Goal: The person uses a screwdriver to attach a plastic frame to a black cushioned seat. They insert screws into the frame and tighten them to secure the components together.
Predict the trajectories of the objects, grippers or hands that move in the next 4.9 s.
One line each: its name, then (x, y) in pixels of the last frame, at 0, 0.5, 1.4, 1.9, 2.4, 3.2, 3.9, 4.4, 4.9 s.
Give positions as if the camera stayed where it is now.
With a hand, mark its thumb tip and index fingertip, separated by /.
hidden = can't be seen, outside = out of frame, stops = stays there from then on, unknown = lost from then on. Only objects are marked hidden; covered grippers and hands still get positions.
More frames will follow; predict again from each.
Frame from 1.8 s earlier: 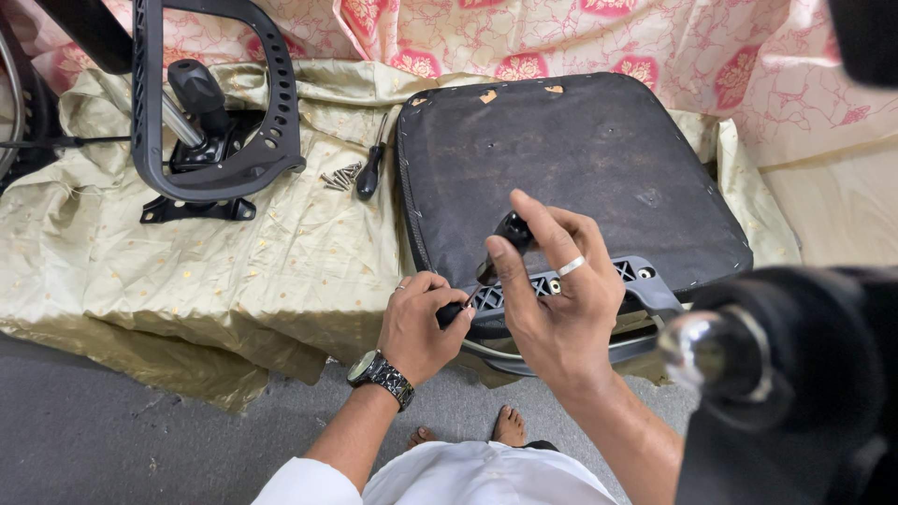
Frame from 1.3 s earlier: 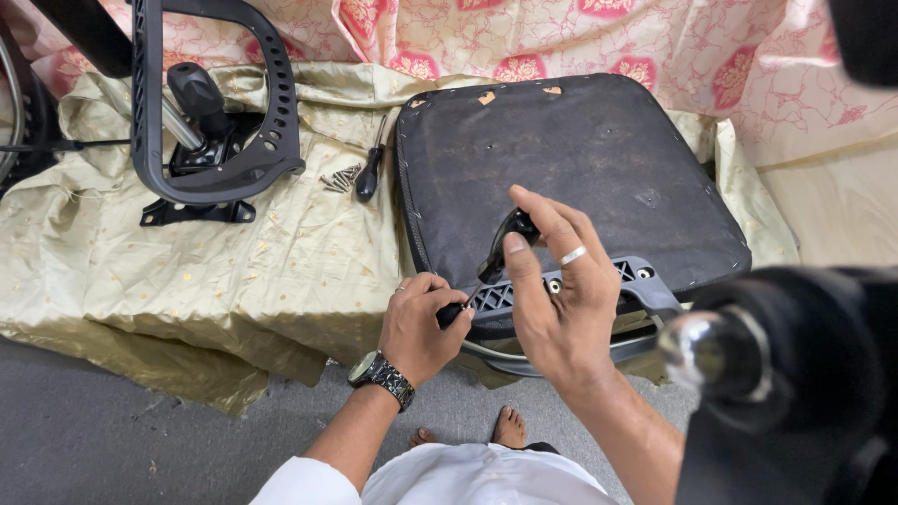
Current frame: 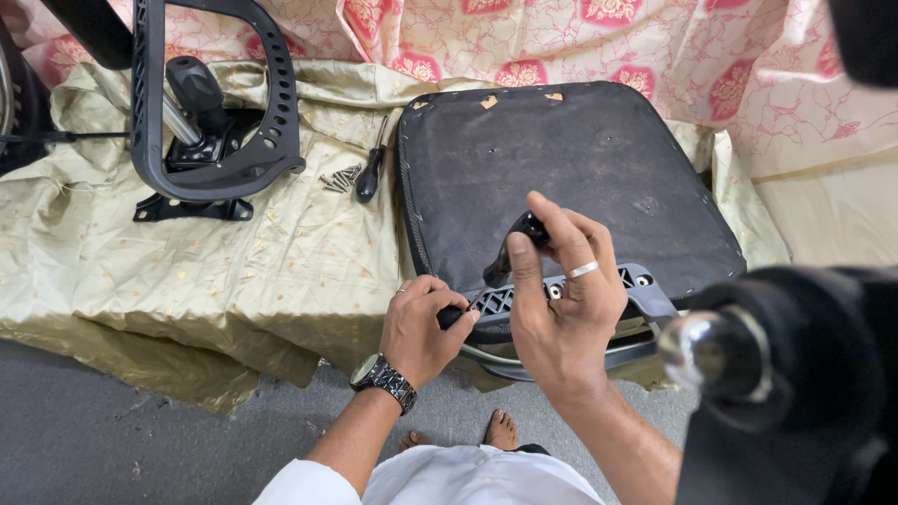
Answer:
black-handled screwdriver: (501, 265) (501, 264) (496, 271) (490, 270) (496, 265) (495, 279) (490, 287) (502, 281) (497, 267)
right hand: (517, 240)/(534, 200) (527, 238)/(540, 194) (494, 246)/(524, 205) (493, 243)/(523, 192) (487, 266)/(510, 209) (498, 263)/(516, 213) (495, 273)/(518, 229) (515, 262)/(538, 213) (505, 251)/(521, 204)

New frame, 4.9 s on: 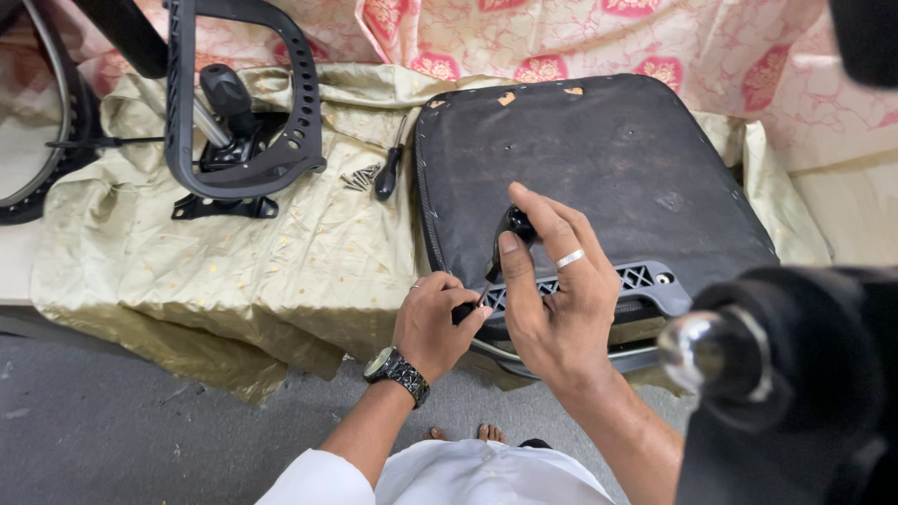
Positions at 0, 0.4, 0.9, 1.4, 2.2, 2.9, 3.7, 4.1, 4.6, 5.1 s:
black-handled screwdriver: (497, 260) (500, 239) (498, 266) (498, 270) (490, 255) (474, 240) (496, 256) (504, 253) (499, 261) (506, 247)
black loop armrest with silver trim: (556, 289) (596, 289) (595, 290) (587, 289) (591, 290) (608, 284) (559, 294) (548, 295) (543, 296) (540, 293)
right hand: (506, 244)/(520, 198) (500, 238)/(506, 195) (479, 289)/(486, 232) (501, 293)/(489, 238) (484, 263)/(493, 217) (482, 219)/(489, 180) (507, 230)/(516, 185) (490, 253)/(510, 209) (475, 270)/(499, 215) (487, 252)/(508, 200)

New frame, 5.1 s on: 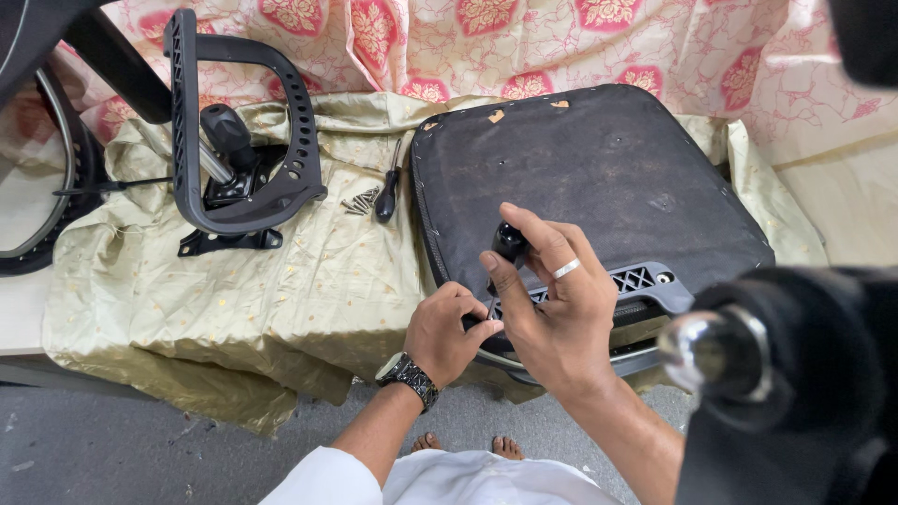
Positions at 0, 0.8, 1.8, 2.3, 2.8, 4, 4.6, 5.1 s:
black-handled screwdriver: (507, 252) (569, 298) (516, 258) (534, 305) (528, 240) (715, 276) (716, 413) hidden
black loop armrest with silver trim: (542, 297) (553, 296) (553, 296) (553, 296) (553, 296) (569, 298) (569, 303) (557, 306)
small metal screw: (490, 314) (434, 258) (335, 215) (341, 208) stops
left hand: (498, 325)/(482, 319) (441, 260)/(438, 245) (343, 221)/(336, 223) (362, 234)/(361, 228) (463, 248)/(472, 256) (472, 350)/(457, 303) (472, 343)/(466, 313) (452, 342)/(451, 318)
right hand: (488, 258)/(505, 207) (540, 244)/(570, 218) (493, 266)/(514, 255) (508, 259)/(532, 233) (545, 200)/(588, 191) (776, 261)/(795, 274) (786, 275)/(799, 288) (779, 276)/(786, 290)

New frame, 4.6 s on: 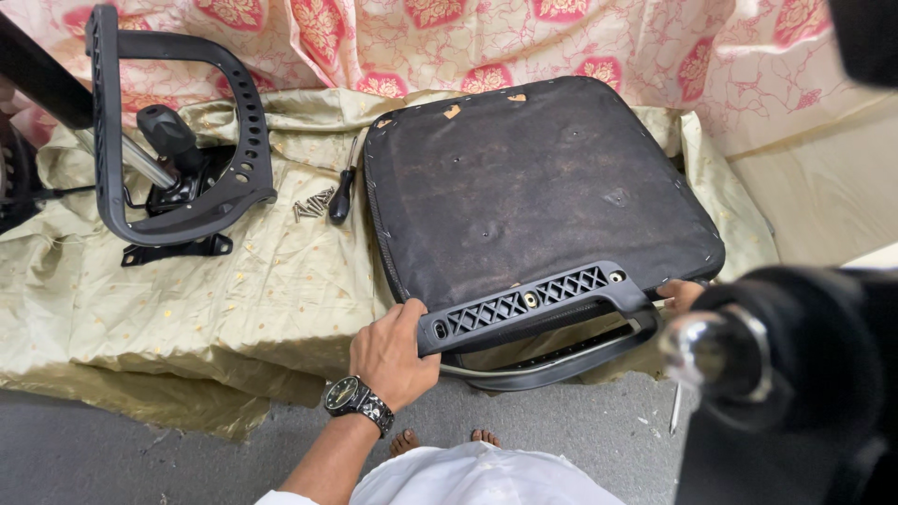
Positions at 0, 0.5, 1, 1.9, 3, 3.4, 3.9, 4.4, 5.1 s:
black-handled screwdriver: (678, 400) hidden hidden (574, 267) (459, 362) (477, 374) (485, 378) (479, 377) (467, 378)
black loop armrest with silver trim: (530, 300) (518, 304) (491, 291) (86, 292) outside outside (11, 238) (69, 225) (60, 247)
left hand: (428, 348)/(421, 318) (405, 349)/(404, 325) (367, 352)/(363, 332) (67, 473)/(71, 443) outside outside outside outside outside
right hand: (739, 261)/(753, 272) (732, 262)/(741, 274) (725, 264)/(731, 276) (578, 258)/(606, 258) (404, 314)/(428, 319) (421, 309)/(441, 319) (430, 310)/(457, 320) (428, 311)/(451, 324) (414, 314)/(433, 322)

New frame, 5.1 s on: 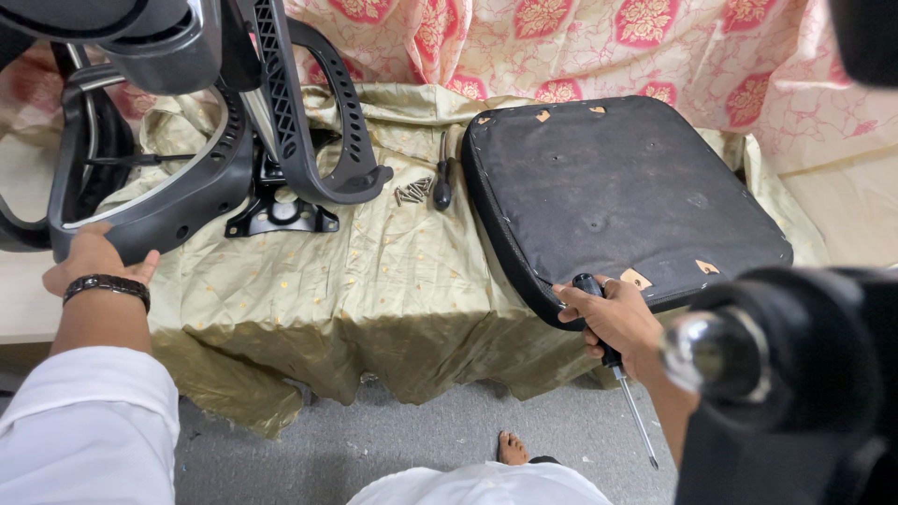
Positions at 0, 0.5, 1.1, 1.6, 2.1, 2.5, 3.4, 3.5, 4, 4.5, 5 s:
black-handled screwdriver: (610, 353) (593, 331) (657, 262) (677, 239) (680, 234) (677, 245) (636, 242) stops
black perforated backrest bracket: (320, 109) (320, 109) (320, 109) (320, 109) (320, 109) (312, 97) (308, 94) (305, 92) (304, 87) (307, 108) (305, 105)
left hand: (106, 224)/(80, 256) (269, 257)/(247, 259) (646, 281)/(638, 287) (658, 253)/(665, 273) (489, 200)/(467, 207) (312, 136)/(246, 157) (302, 148)/(289, 141) (299, 145)/(287, 140) (287, 119)/(271, 129) (297, 135)/(279, 149) (293, 128)/(247, 145)
right hand: (558, 291)/(566, 302) (589, 285)/(594, 264) (679, 228)/(686, 231) (692, 207)/(683, 218) (687, 179)/(682, 197) (664, 185)/(672, 198) (617, 185)/(630, 195) stops

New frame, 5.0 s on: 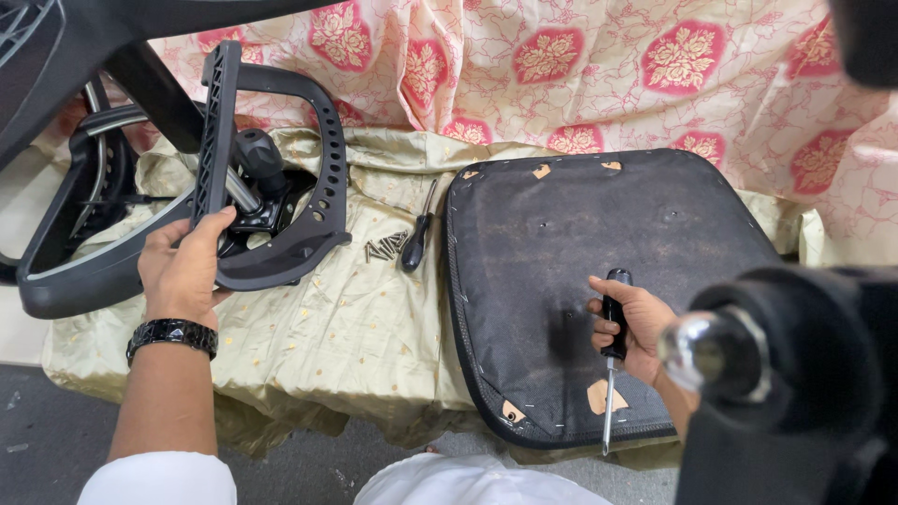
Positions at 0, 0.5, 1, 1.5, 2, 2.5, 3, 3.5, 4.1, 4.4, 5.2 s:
black-handled screwdriver: (612, 351) (605, 351) (615, 372) (617, 391) (552, 365) (510, 333) (516, 322) (508, 320) (508, 339) (506, 345) (577, 458)
black loop armrest with silver trim: (105, 271) (105, 271) (105, 271) (105, 271) (105, 271) (150, 242) (165, 233) (155, 239) (118, 279) (83, 313) outside
left hand: (231, 212)/(196, 222) (220, 236)/(159, 239) (198, 294)/(143, 313) (238, 335)/(200, 345) (156, 274)/(169, 295) (38, 249)/(53, 299) (45, 247)/(56, 289) (14, 269)/(40, 292) outside outside outside
right hand: (594, 279)/(612, 291) (583, 279)/(602, 291) (589, 299)/(606, 310) (585, 318)/(604, 326) (524, 299)/(542, 306) (492, 267)/(507, 277) (502, 258)/(513, 273) (494, 255)/(504, 269) (489, 274)/(499, 289) (486, 283)/(498, 295) (535, 393)/(554, 396)

